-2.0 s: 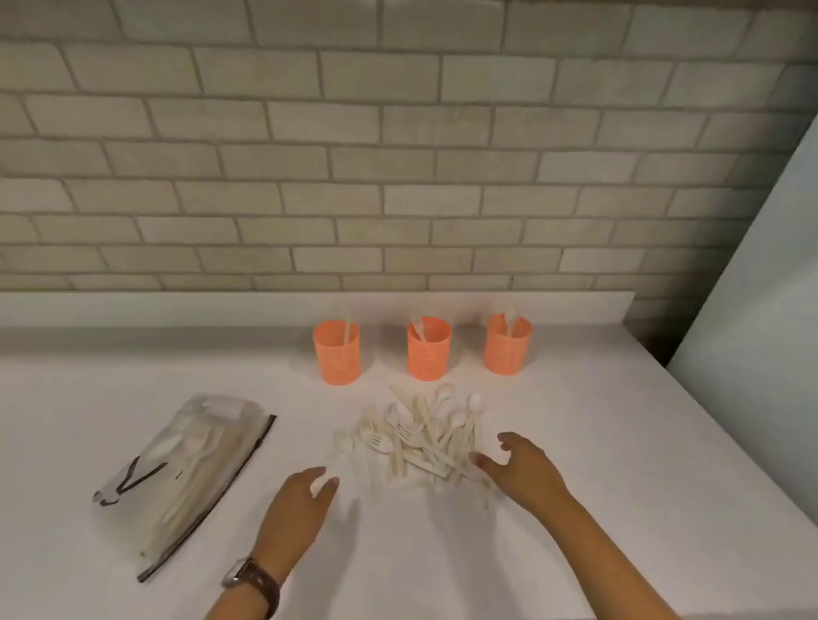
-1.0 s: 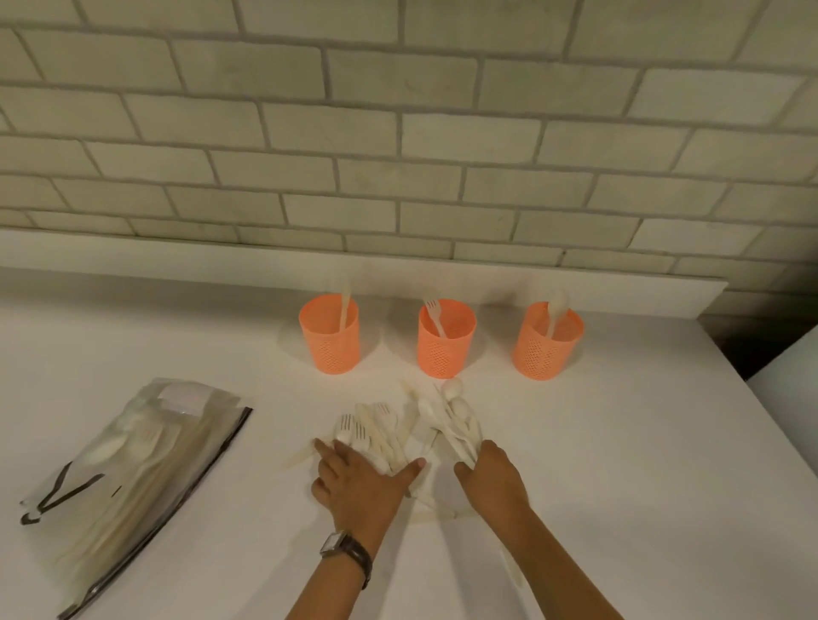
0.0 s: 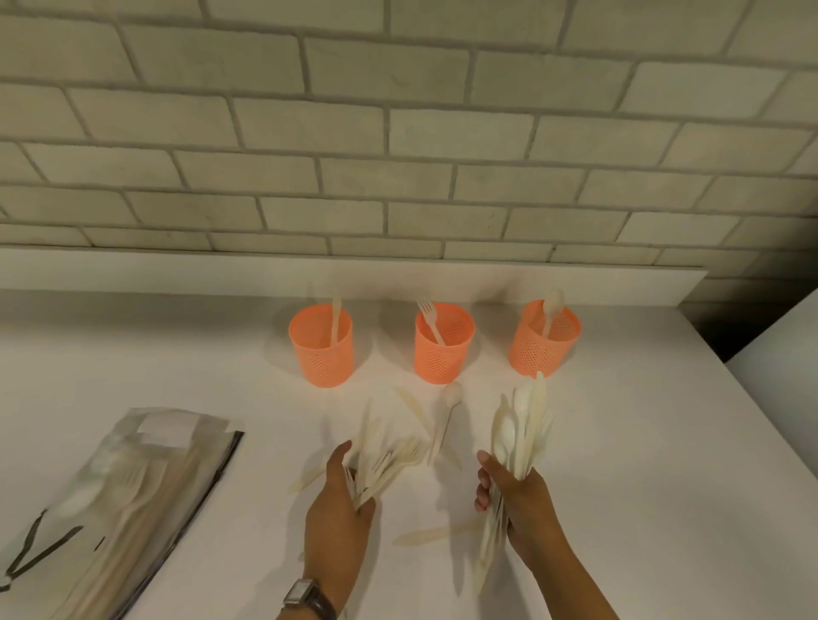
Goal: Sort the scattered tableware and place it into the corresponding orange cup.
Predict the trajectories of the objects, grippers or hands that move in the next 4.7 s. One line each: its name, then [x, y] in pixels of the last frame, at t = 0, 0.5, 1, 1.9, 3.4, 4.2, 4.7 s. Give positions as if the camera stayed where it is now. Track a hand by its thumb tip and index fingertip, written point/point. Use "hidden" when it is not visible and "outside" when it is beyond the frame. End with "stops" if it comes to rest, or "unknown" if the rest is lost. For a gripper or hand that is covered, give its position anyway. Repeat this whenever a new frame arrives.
bunch of mixed plastic cutlery: [509, 467] [494, 478] [456, 472] [453, 481] [568, 477] [523, 465] [486, 468]
bunch of plastic forks and knives: [368, 473] [349, 468] [381, 453] [363, 445] hidden hidden hidden
white plastic fork: hidden hidden hidden [342, 496] [438, 278] [435, 325] [435, 325]
cream plastic knife: hidden hidden hidden [362, 390] [553, 413] [501, 404] [320, 293]
left hand: [371, 497]/[345, 440] [351, 464]/[335, 428] [385, 469]/[380, 422] [373, 450]/[369, 400] [444, 259]/[438, 263] [513, 414]/[504, 407] [322, 292]/[317, 293]
right hand: [477, 456]/[485, 470] [458, 469]/[475, 477] [415, 447]/[417, 447] [417, 445]/[420, 439] [541, 440]/[523, 442] [491, 438]/[481, 428] [462, 442]/[444, 439]

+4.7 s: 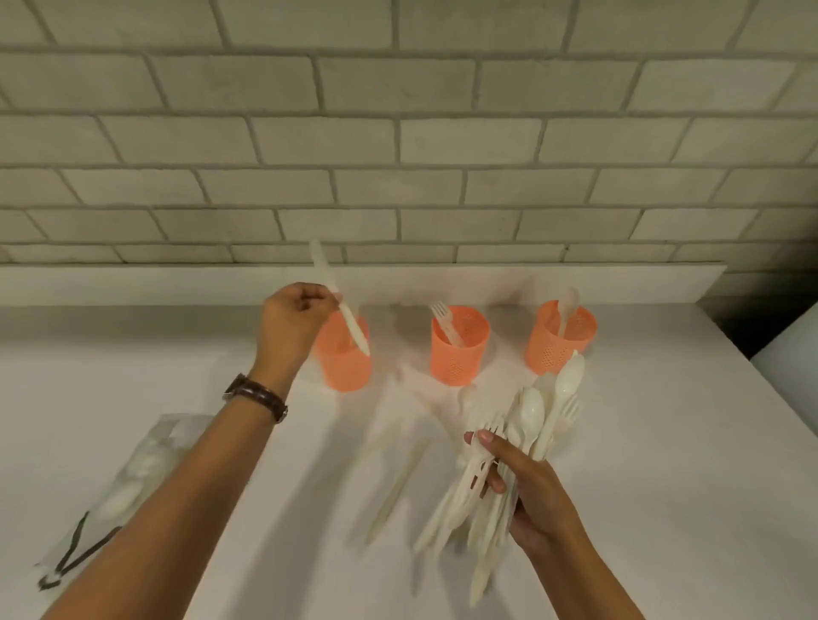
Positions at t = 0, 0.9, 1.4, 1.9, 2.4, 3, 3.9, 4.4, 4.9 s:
bunch of mixed plastic cutlery: [505, 467] [516, 458] [563, 463] [577, 458] [591, 453] [606, 457] [513, 463] [504, 446] [550, 452]
cream plastic knife: [339, 299] [343, 320] [343, 320] [343, 320] [343, 320] [343, 320] [343, 320] [343, 320] hidden
white plastic fork: hidden [476, 468] [442, 359] [456, 327] [476, 330] [476, 330] [476, 330] hidden hidden
white plastic fork: hidden hidden [501, 470] [511, 462] [470, 428] [460, 320] hidden hidden hidden
cream plastic knife: hidden hidden hidden hidden [551, 451] [563, 465] [458, 473] [313, 305] [336, 317]
left hand: [340, 299]/[335, 299] [483, 472]/[472, 460] [442, 366]/[445, 358] [457, 316]/[442, 316] [496, 418]/[496, 409] [463, 318]/[459, 315] [470, 461]/[485, 450] [319, 307]/[327, 294] [366, 316]/[341, 301]
right hand: [481, 441]/[463, 439] [484, 425]/[469, 429] [544, 417]/[522, 420] [551, 418]/[548, 423] [551, 416]/[551, 425] [569, 426]/[566, 436] [474, 425]/[474, 440] [475, 431]/[458, 434] [515, 428]/[518, 438]

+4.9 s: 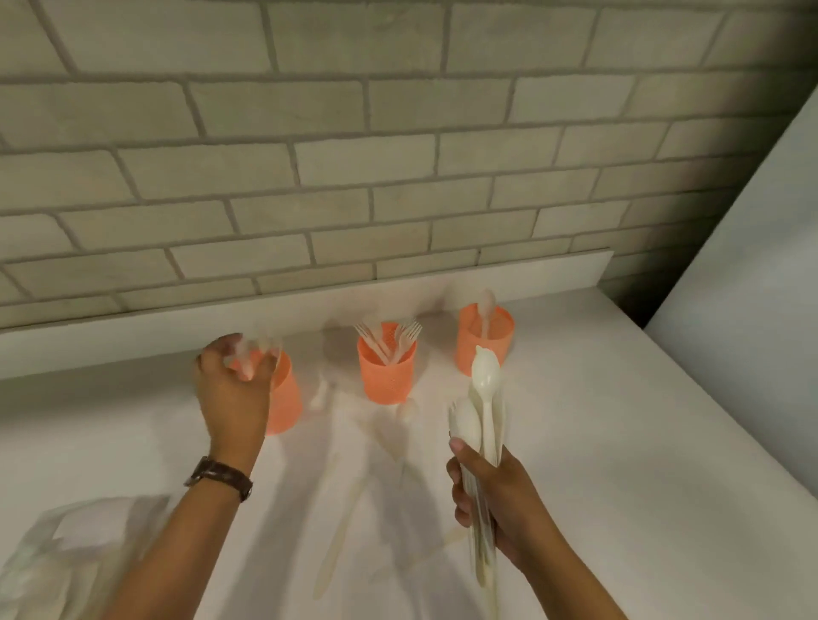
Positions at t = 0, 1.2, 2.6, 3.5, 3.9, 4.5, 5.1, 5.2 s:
bunch of mixed plastic cutlery: [481, 458] [602, 428] [659, 409] [632, 422] [619, 431] [622, 419] stops
pair of white plastic spoons: hidden [581, 413] [479, 282] [477, 318] stops
white plastic spoon: hidden hidden [644, 416] [622, 432] [603, 440] [496, 300] [466, 311] [473, 321]
left hand: [279, 351]/[249, 339] [609, 431]/[605, 437] [487, 280]/[498, 277] [638, 427]/[629, 422] [607, 427]/[604, 436] [495, 295]/[488, 292] [468, 308]/[460, 311] [477, 318]/[453, 313]
right hand: [445, 440]/[450, 449] [597, 402]/[563, 399] [678, 377]/[610, 381] [627, 388]/[588, 402] [609, 394]/[583, 398] [601, 397]/[600, 400] stops

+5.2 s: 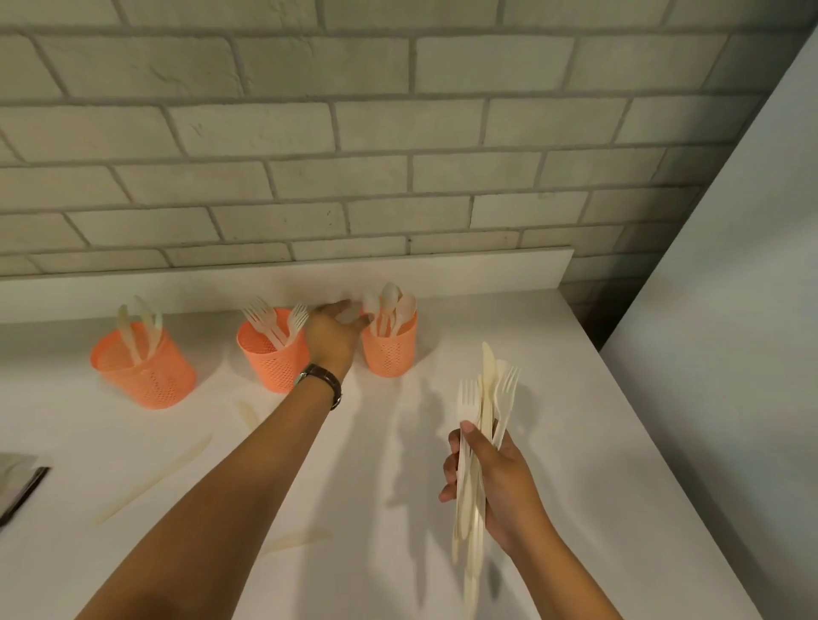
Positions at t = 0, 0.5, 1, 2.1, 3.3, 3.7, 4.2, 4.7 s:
bunch of mixed plastic cutlery: [481, 450] [373, 457] [288, 463] [252, 454] [273, 428] [288, 430] [293, 422] [281, 430]
white plastic fork: [464, 445] [358, 456] [189, 289] hidden hidden hidden hidden hidden
bunch of cream plastic knives: hidden hidden hidden hidden [174, 444] [37, 275] [131, 332] [116, 343]
cream plastic knife: hidden hidden hidden hidden [270, 407] [288, 407] [294, 401] [282, 406]
left hand: [372, 312]/[353, 304] [359, 438]/[357, 442] [178, 283]/[176, 283] [241, 522]/[236, 463] [175, 451]/[211, 442] [50, 292]/[56, 275] [126, 345]/[130, 322] [226, 375]/[230, 377]
right hand: [459, 422]/[454, 421] [351, 426]/[342, 429] [274, 426]/[266, 434] [265, 410]/[241, 415] [253, 418]/[226, 417] [275, 423]/[246, 427] [279, 415]/[252, 421] [263, 423]/[238, 435]

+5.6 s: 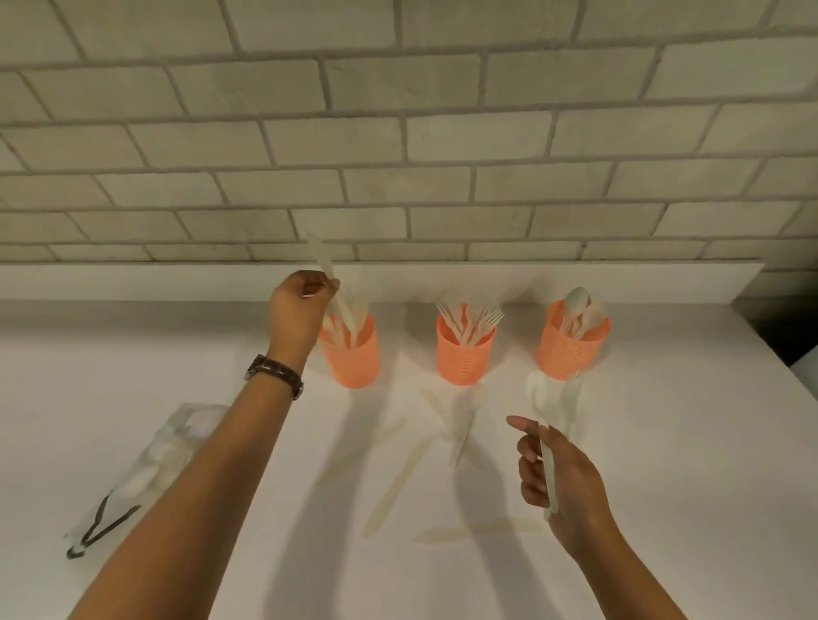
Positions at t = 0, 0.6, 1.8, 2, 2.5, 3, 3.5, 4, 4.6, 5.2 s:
bunch of mixed plastic cutlery: [552, 437] [612, 352] hidden hidden hidden hidden hidden hidden hidden hidden
white plastic fork: [566, 422] [605, 348] [466, 311] [477, 328] hidden hidden hidden hidden hidden hidden
cream plastic knife: [362, 451] [362, 451] [362, 451] [362, 451] [373, 459] [375, 479] [332, 460] [343, 460] [348, 455] [386, 425]
cream plastic knife: [400, 484] [400, 484] [400, 484] [400, 484] [403, 472] [399, 471] [360, 450] [356, 447] [366, 438] [405, 417]
cream plastic knife: [447, 424] [447, 424] [447, 424] [447, 424] [447, 424] [444, 421] [434, 403] [447, 528] [462, 475] [483, 437]
cream plastic knife: [479, 531] [479, 531] [479, 531] [479, 531] [479, 531] [479, 531] [479, 531] [446, 526] [470, 463] [497, 429]
left hand: [336, 282]/[330, 284] [414, 350]/[426, 345] [360, 419]/[372, 411] [360, 449]/[363, 440] [395, 484]/[360, 439] [371, 536]/[366, 519] [357, 471]/[369, 469] [361, 466]/[366, 482] [374, 443]/[372, 471] [413, 432]/[418, 430]
right hand: [534, 429]/[506, 423] [600, 355]/[587, 353] [462, 304]/[462, 301] [480, 327]/[495, 298] [480, 487]/[479, 472] [453, 425]/[462, 417] [435, 402]/[439, 408] [459, 530]/[455, 524] [497, 480]/[483, 474] [502, 469]/[515, 459]

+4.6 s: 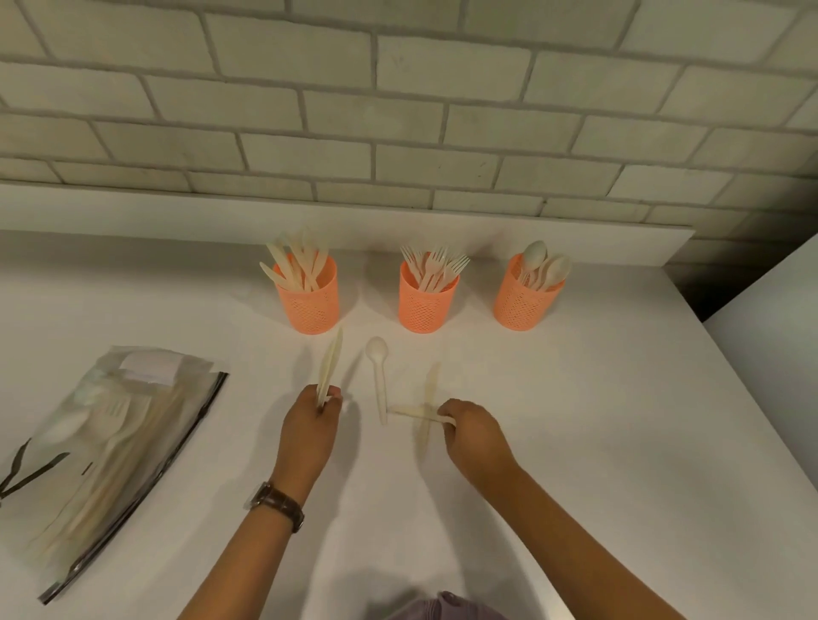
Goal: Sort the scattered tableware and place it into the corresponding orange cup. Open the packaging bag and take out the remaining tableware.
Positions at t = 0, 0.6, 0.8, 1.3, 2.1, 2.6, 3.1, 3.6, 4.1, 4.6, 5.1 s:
clear zip bag of cutlery: [100, 458] [100, 458] [100, 458] [100, 458] [100, 458] [100, 458] [100, 458] [100, 458] [100, 458] [8, 467] outside
cream plastic knife: [325, 377] [363, 358] [405, 368] [335, 379] [342, 344] [390, 283] [273, 184] hidden hidden hidden hidden
cream plastic knife: [329, 378] [367, 359] [409, 370] [340, 381] [346, 347] [390, 287] [275, 186] hidden hidden hidden hidden
cream plastic knife: [422, 414] [443, 380] [430, 370] [343, 380] [348, 348] [392, 289] [274, 189] hidden hidden hidden hidden
cream plastic knife: [427, 407] [453, 374] [434, 372] [347, 384] [352, 355] [392, 296] [276, 192] hidden hidden hidden hidden
white plastic spoon: [380, 376] [380, 376] [380, 376] [365, 349] [424, 335] [564, 230] hidden hidden hidden hidden hidden
left hand: [336, 384]/[334, 411] [376, 374]/[380, 373] [413, 384]/[425, 381] [347, 377]/[364, 383] [354, 338]/[375, 354] [395, 293]/[410, 283] [278, 197]/[284, 187] [303, 248]/[266, 222] [144, 407]/[168, 398] outside outside
right hand: [454, 418]/[440, 414] [458, 410]/[471, 400] [431, 389]/[428, 395] [344, 401]/[356, 394] [435, 354]/[430, 343] [564, 234]/[559, 238] [508, 305]/[505, 288] [473, 327]/[465, 313] [315, 418]/[296, 417] [159, 447]/[172, 461] [131, 419]/[126, 423]

